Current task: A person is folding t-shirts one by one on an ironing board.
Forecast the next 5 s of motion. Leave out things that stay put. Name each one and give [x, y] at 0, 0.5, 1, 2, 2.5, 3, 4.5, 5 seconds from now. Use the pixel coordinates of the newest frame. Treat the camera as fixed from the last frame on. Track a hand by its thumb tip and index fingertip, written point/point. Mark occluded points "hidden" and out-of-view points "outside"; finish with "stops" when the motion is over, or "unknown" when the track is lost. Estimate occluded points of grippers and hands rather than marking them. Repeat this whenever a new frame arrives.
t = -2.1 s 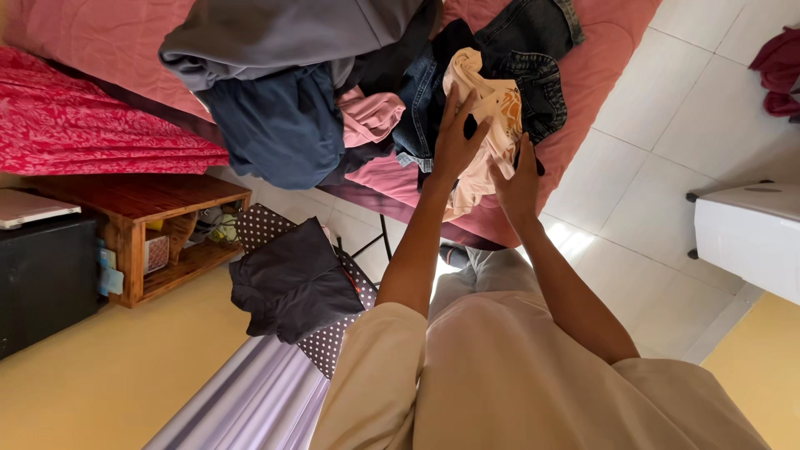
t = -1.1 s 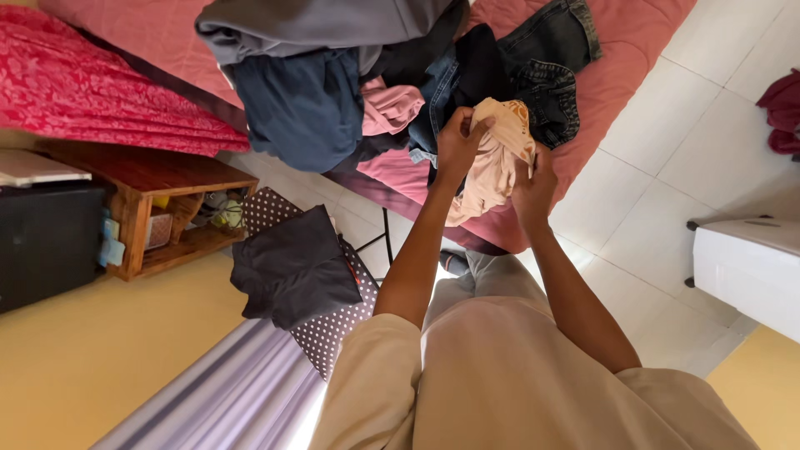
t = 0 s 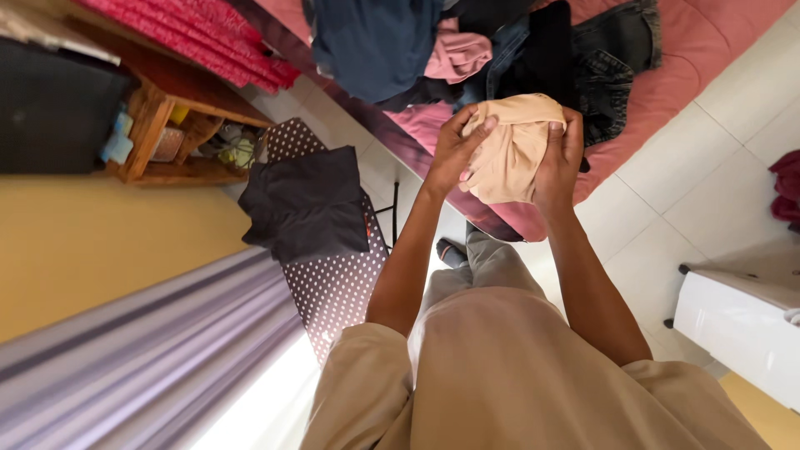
peach t-shirt with orange print: [512, 148] [432, 180] [361, 220] [266, 318] [264, 360] [266, 389] [332, 375] [343, 361]
left hand: [497, 123]/[492, 103] [393, 143]/[407, 158] [308, 199]/[329, 212] [237, 329]/[227, 320] [229, 388]/[232, 372] [262, 404]/[243, 410] [324, 406]/[329, 399] [345, 402]/[339, 405]
right hand: [558, 119]/[546, 110] [466, 147]/[457, 143] [380, 180]/[372, 180] [256, 281]/[256, 290] [238, 327]/[241, 333] [230, 367]/[242, 369] [308, 366]/[313, 361] [333, 334]/[324, 338]

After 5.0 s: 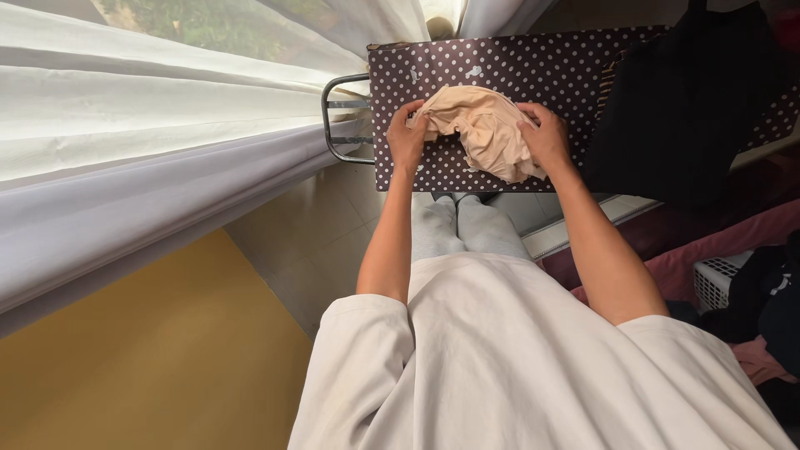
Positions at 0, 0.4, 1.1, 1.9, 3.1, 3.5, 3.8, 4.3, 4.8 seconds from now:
peach t-shirt with orange print: [481, 127] [483, 123] [490, 127] [467, 128] [454, 146] [454, 146] [459, 161] [462, 182] [472, 180]
left hand: [429, 117]/[423, 102] [420, 125]/[418, 113] [487, 158]/[477, 157] [420, 139]/[418, 137] [427, 148]/[404, 137] [439, 151]/[407, 120] [430, 162]/[423, 151] [420, 188]/[419, 188] [405, 172]/[408, 173]
right hand: [518, 122]/[516, 104] [561, 137]/[555, 124] [560, 169]/[568, 153] [536, 169]/[548, 158] [499, 182]/[509, 150] [508, 183]/[507, 157] [521, 181]/[518, 167] [535, 193]/[530, 176] [553, 183]/[544, 164]

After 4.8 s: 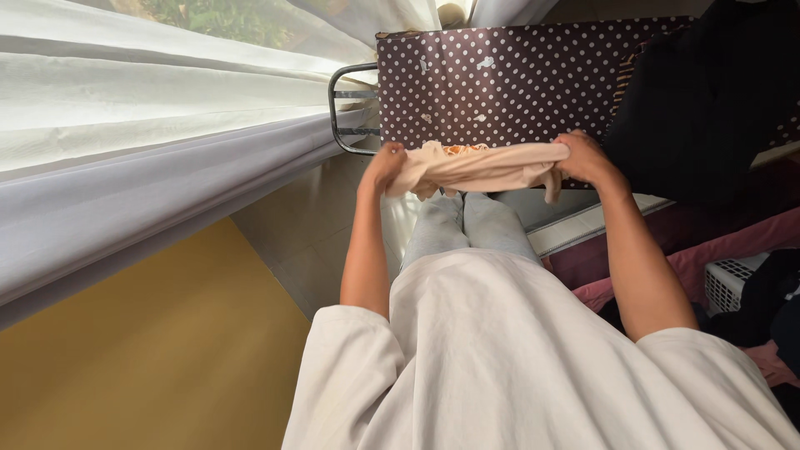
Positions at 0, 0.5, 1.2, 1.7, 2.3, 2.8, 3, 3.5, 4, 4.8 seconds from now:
peach t-shirt with orange print: [475, 167] [485, 134] [495, 100] [492, 101] [486, 106] [484, 127] [487, 130] [482, 118] [488, 123] [495, 99]
left hand: [406, 159]/[410, 160] [377, 89]/[393, 82] [407, 51]/[378, 36] [421, 171]/[389, 178] [396, 179]/[382, 175] [389, 187]/[384, 183] [385, 188]/[383, 190] [374, 134]/[369, 125] [401, 67]/[393, 47] [381, 28]/[386, 15]
right hand: [558, 172]/[549, 152] [576, 104]/[578, 94] [581, 93]/[607, 57] [564, 147]/[585, 120] [563, 161]/[573, 164] [578, 209]/[587, 210] [576, 210]/[585, 213] [565, 151]/[565, 155] [589, 89]/[588, 94] outside

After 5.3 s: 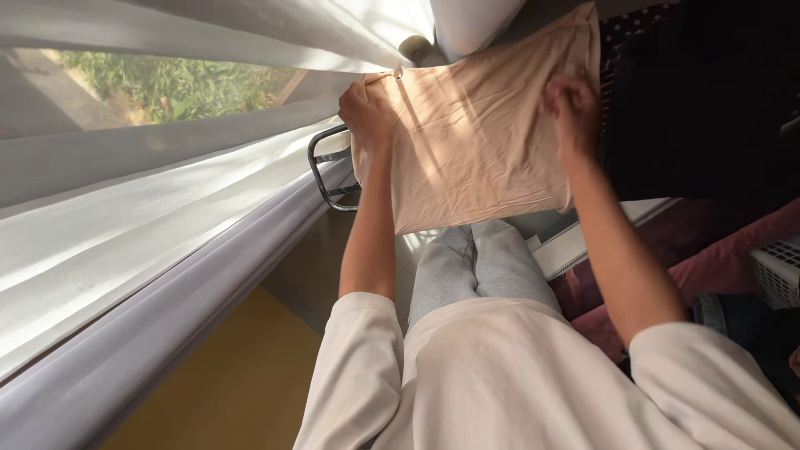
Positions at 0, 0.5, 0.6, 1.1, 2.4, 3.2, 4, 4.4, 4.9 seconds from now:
peach t-shirt with orange print: [475, 140] [504, 139] [504, 139] [480, 117] [490, 118] [487, 133] [471, 145] [478, 170] [477, 170]
left hand: [379, 99]/[363, 87] [524, 72]/[534, 64] [534, 59]/[545, 53] [572, 30]/[601, 15] [573, 1]/outside [417, 185]/[422, 174] [400, 240]/[391, 235] [409, 264]/[404, 259] [392, 256]/[383, 250]
right hand: [558, 90]/[562, 82] [598, 224]/[596, 218] [597, 219]/[600, 213] [583, 202]/[602, 191] [616, 206]/[623, 209] [599, 210]/[599, 222] [576, 231]/[582, 223] [595, 234]/[595, 234] [591, 232]/[591, 231]

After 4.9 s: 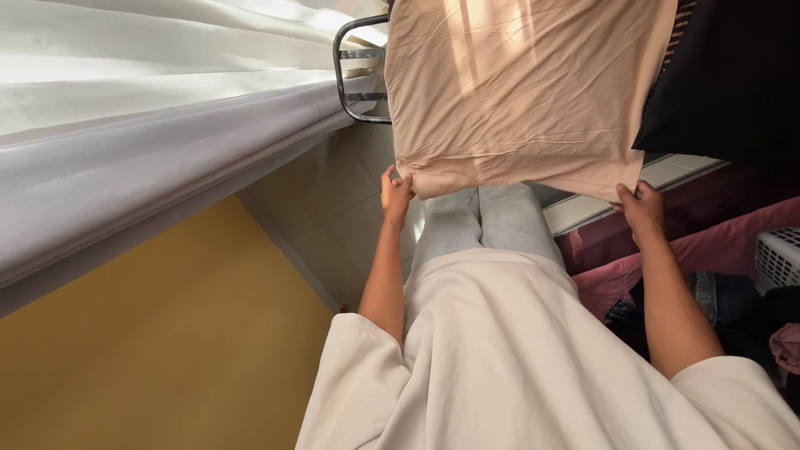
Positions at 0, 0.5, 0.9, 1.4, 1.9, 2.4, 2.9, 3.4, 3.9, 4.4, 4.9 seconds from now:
peach t-shirt with orange print: [521, 90] [524, 58] [530, 51] [527, 54] [525, 52] [524, 52] [523, 55] [516, 45] [489, 53] [475, 61] [494, 58]
left hand: [408, 171]/[397, 166] [393, 103]/[384, 93] [404, 51]/[392, 34] [414, 12]/[406, 14] outside outside [401, 4]/outside [374, 149]/[370, 146] [393, 160]/[393, 174] [368, 138]/[368, 136] [365, 130]/[368, 132]
right hand: [618, 184]/[617, 184] [598, 148]/[596, 160] [659, 3]/outside outside outside outside outside [429, 23]/[418, 18] [389, 35]/[371, 17] [386, 8]/outside [422, 2]/outside

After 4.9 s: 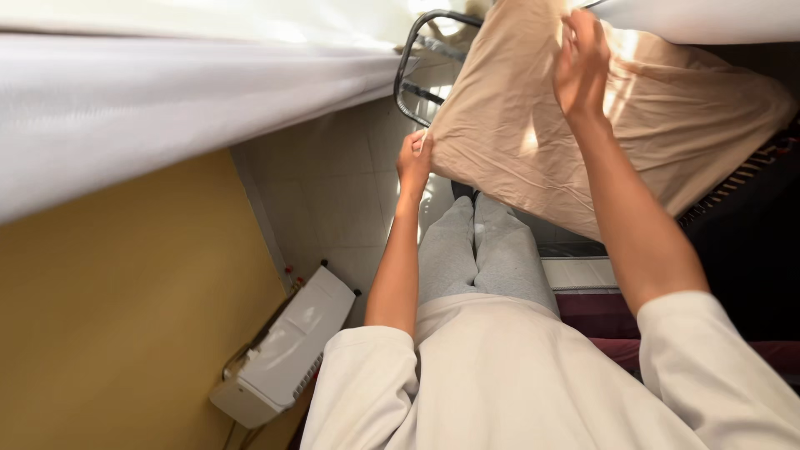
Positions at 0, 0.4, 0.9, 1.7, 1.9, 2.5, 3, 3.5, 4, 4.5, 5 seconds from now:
peach t-shirt with orange print: [588, 122] [593, 128] [593, 131] [597, 123] [595, 134] [583, 135] [583, 135] [583, 135] [583, 135] [571, 134] [569, 135]
left hand: [430, 136]/[427, 134] [477, 73]/[483, 57] outside outside [545, 48]/[563, 31] [507, 200]/[520, 169] [468, 209]/[473, 194] [441, 195]/[448, 183] [431, 173]/[410, 156] [435, 171]/[426, 162] [426, 175]/[416, 186]
right hand: [570, 46]/[564, 17] [767, 117]/[775, 90] [780, 105]/[785, 96] outside [736, 131]/[763, 98] [609, 234]/[622, 207] [613, 267]/[626, 239] [613, 269]/[616, 258] [620, 255]/[628, 256] [615, 247]/[615, 248] [612, 242]/[613, 249]

